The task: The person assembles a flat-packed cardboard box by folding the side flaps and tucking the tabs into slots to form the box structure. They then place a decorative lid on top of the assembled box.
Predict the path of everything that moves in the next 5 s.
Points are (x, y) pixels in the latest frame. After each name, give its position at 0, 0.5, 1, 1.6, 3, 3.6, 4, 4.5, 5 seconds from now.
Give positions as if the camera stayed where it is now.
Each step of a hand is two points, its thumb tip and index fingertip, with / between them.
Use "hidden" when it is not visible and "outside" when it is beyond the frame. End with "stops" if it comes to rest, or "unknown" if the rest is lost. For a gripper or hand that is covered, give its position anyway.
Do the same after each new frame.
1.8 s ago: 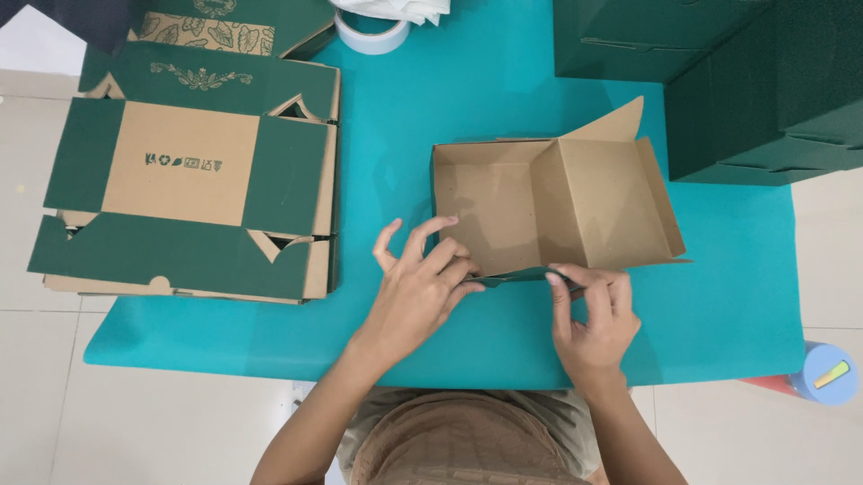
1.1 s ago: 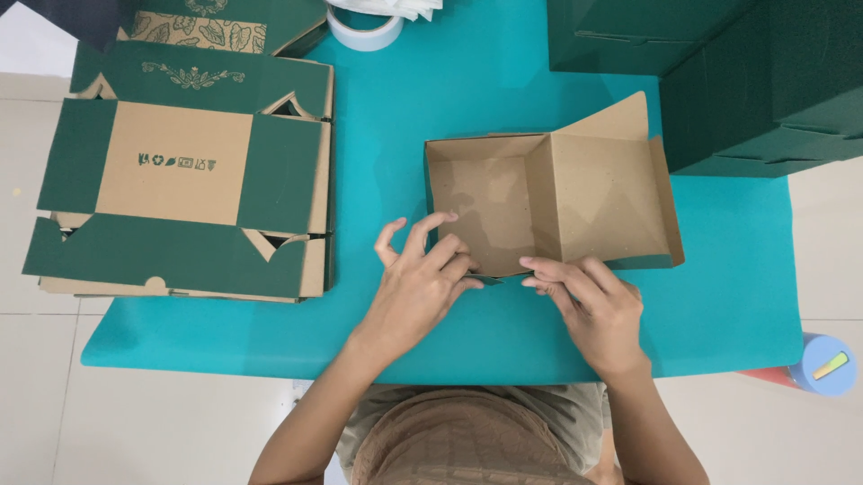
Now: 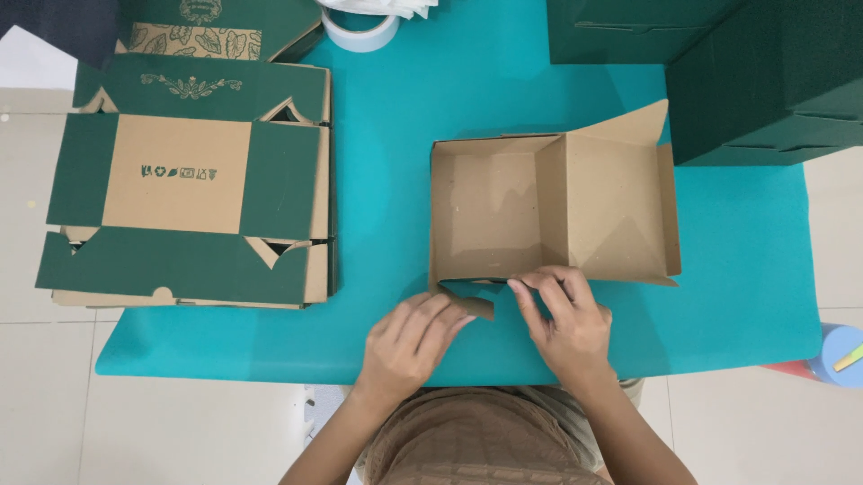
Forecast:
green cardboard box with leaf-patterned lid: (550, 207) (552, 209) (556, 212) (558, 213) (561, 211) (563, 212) (561, 209) (506, 216) (505, 223)
left hand: (472, 314)/(456, 312) (455, 291)/(440, 292) (454, 288)/(444, 289) (466, 286)/(456, 280) (468, 270)/(457, 277) (482, 278)/(477, 284) (485, 296)/(488, 293) (422, 291)/(399, 237) (406, 301)/(403, 236)
right hand: (512, 285)/(523, 285) (512, 283)/(523, 291) (514, 286)/(522, 293) (513, 282)/(516, 287) (528, 278)/(514, 281) (524, 279)/(509, 281) (501, 288)/(504, 281) (570, 268)/(596, 220) (623, 246)/(613, 190)

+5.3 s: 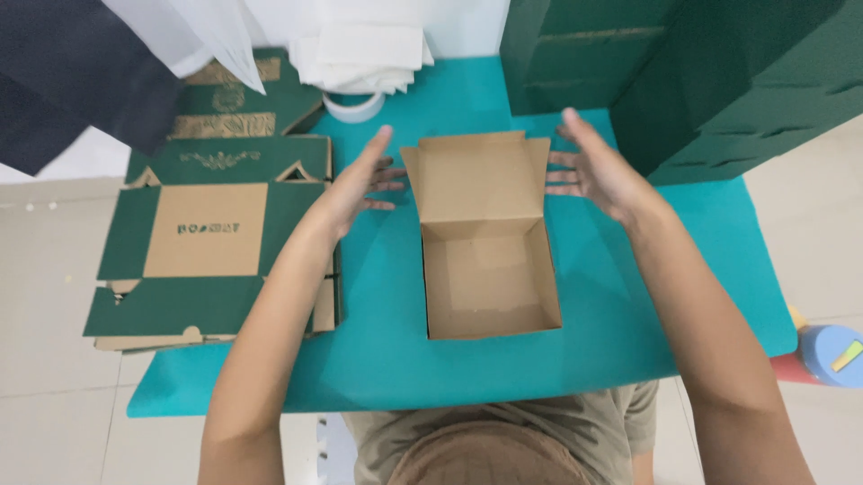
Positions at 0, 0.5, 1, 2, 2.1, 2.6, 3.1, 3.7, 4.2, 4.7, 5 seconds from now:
green cardboard box with leaf-patterned lid: (485, 240) (488, 233) (495, 254) (496, 275) stops
left hand: (387, 129)/(391, 162) (393, 145)/(409, 119) (403, 217)/(417, 177) (422, 316)/(423, 284) (419, 318)/(423, 283) (422, 311)/(424, 282) (425, 315)/(423, 281) (414, 311)/(426, 286) (431, 331)/(436, 315) (433, 330)/(434, 318) (449, 337)/(449, 311)
right hand: (571, 106)/(558, 128) (574, 153)/(562, 96) (551, 211)/(603, 169) (581, 309)/(575, 287) (580, 312)/(570, 288) (576, 313)/(567, 288) (573, 313)/(564, 288) (572, 314)/(559, 290) (570, 319)/(558, 302) (562, 324)/(567, 310) (558, 323)/(558, 308)

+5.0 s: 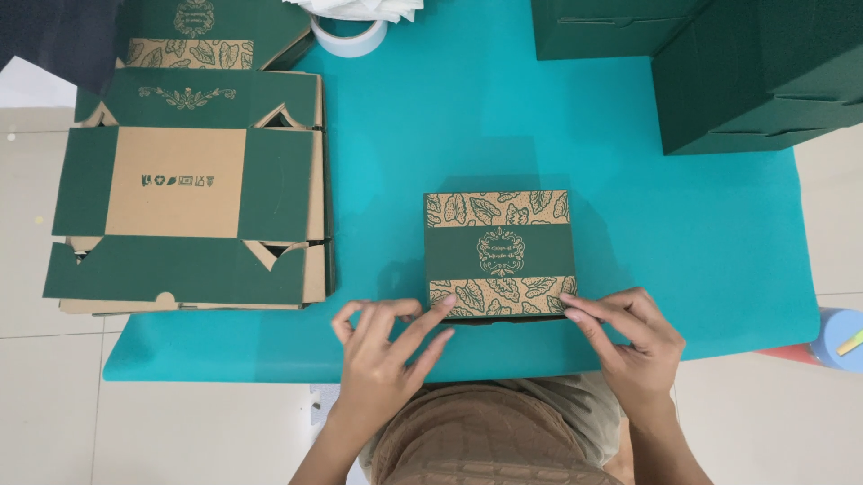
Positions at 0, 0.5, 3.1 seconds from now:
green cardboard box with leaf-patterned lid: (500, 256) (499, 252) (648, 256)
left hand: (449, 325)/(451, 299) (478, 320)/(462, 299) (585, 372)/(564, 280)
right hand: (570, 313)/(573, 298) (523, 321)/(523, 294) (732, 346)/(748, 295)

